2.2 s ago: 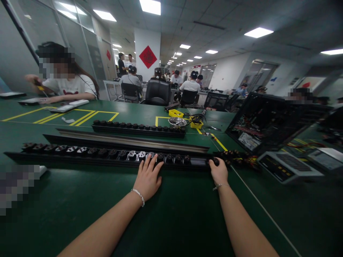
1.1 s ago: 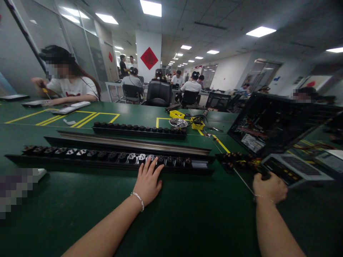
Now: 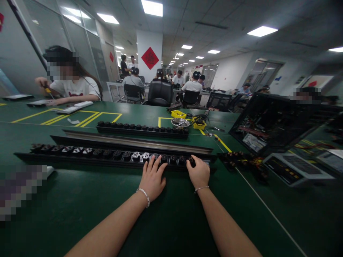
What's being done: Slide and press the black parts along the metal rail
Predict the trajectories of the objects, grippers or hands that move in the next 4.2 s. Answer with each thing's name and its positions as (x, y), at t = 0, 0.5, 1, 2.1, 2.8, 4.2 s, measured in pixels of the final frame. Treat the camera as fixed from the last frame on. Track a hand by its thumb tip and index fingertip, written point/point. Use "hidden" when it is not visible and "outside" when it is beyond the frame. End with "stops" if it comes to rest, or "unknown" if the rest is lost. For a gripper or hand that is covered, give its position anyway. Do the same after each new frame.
black socket module: (192, 162) (192, 163) (197, 163) (207, 163) (214, 163) (246, 168)
right hand: (189, 161)/(192, 156) (190, 162)/(192, 158) (195, 162)/(197, 158) (205, 163)/(207, 158) (210, 163)/(213, 158) (243, 168)/(247, 163)

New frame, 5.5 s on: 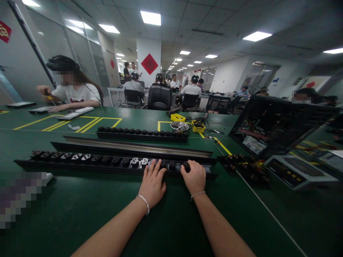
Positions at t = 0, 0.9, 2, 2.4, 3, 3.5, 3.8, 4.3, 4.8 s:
black socket module: (186, 166) (191, 167) (201, 167) (207, 168) (213, 168) (223, 168) (228, 170) (235, 172) hidden
right hand: (184, 166)/(186, 162) (188, 166)/(190, 163) (199, 167)/(201, 163) (204, 167)/(207, 164) (209, 166)/(211, 165) (219, 167)/(221, 167) (223, 170)/(225, 170) (229, 171)/(232, 170) (228, 168)/(231, 160)

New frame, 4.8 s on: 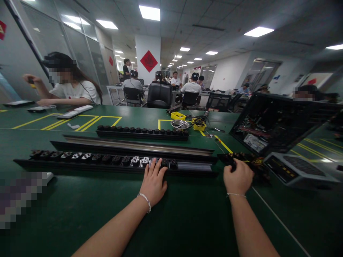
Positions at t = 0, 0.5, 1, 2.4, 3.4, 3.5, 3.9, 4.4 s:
black socket module: (173, 164) (174, 163) (176, 164) (190, 164) (194, 164) stops
right hand: (229, 166)/(232, 159) (172, 163)/(174, 160) (173, 163)/(175, 160) (189, 164)/(190, 161) (191, 164)/(194, 165) (191, 164)/(194, 166) (191, 165)/(195, 164) (191, 165)/(195, 163)

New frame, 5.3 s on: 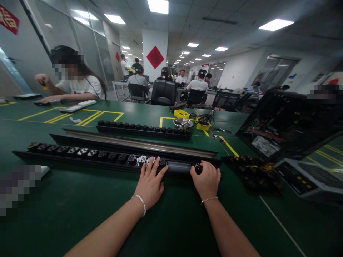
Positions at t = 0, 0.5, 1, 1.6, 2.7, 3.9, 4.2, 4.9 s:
black socket module: (198, 168) (202, 169) (207, 169) (213, 169) (217, 169) (225, 170) (232, 170) (287, 202)
right hand: (195, 167)/(198, 166) (198, 168)/(202, 167) (203, 168)/(206, 167) (209, 168)/(211, 168) (211, 169)/(216, 166) (219, 169)/(224, 167) (225, 168)/(232, 165) (282, 202)/(285, 200)

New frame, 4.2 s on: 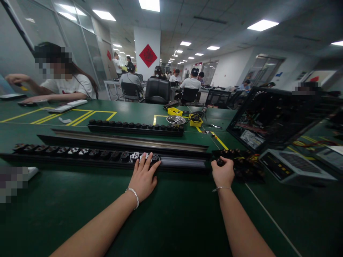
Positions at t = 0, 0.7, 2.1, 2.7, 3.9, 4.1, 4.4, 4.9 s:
black socket module: (220, 162) (269, 187) hidden hidden hidden hidden hidden hidden
black socket module: (156, 158) (156, 158) (156, 157) (160, 159) (170, 159) (171, 159) (174, 159) (176, 159)
left hand: (154, 176)/(160, 162) (154, 176)/(160, 162) (151, 167)/(151, 155) (150, 169)/(151, 155) stops
right hand: (214, 160)/(221, 157) (265, 188)/(267, 186) (154, 159)/(157, 154) (158, 159)/(160, 155) (168, 160)/(169, 155) (169, 160)/(171, 155) (171, 160)/(175, 155) (174, 160)/(177, 155)

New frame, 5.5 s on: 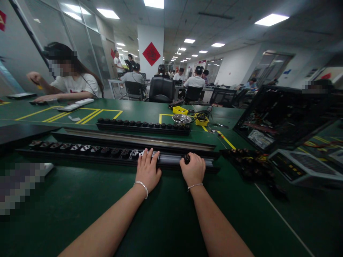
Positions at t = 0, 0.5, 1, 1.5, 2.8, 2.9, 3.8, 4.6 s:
black socket module: (187, 158) (191, 159) (194, 159) (196, 159) (197, 158) (197, 158) (200, 158) (204, 159)
right hand: (185, 159)/(187, 154) (187, 159)/(190, 156) (192, 159)/(194, 155) (193, 159)/(195, 155) unknown

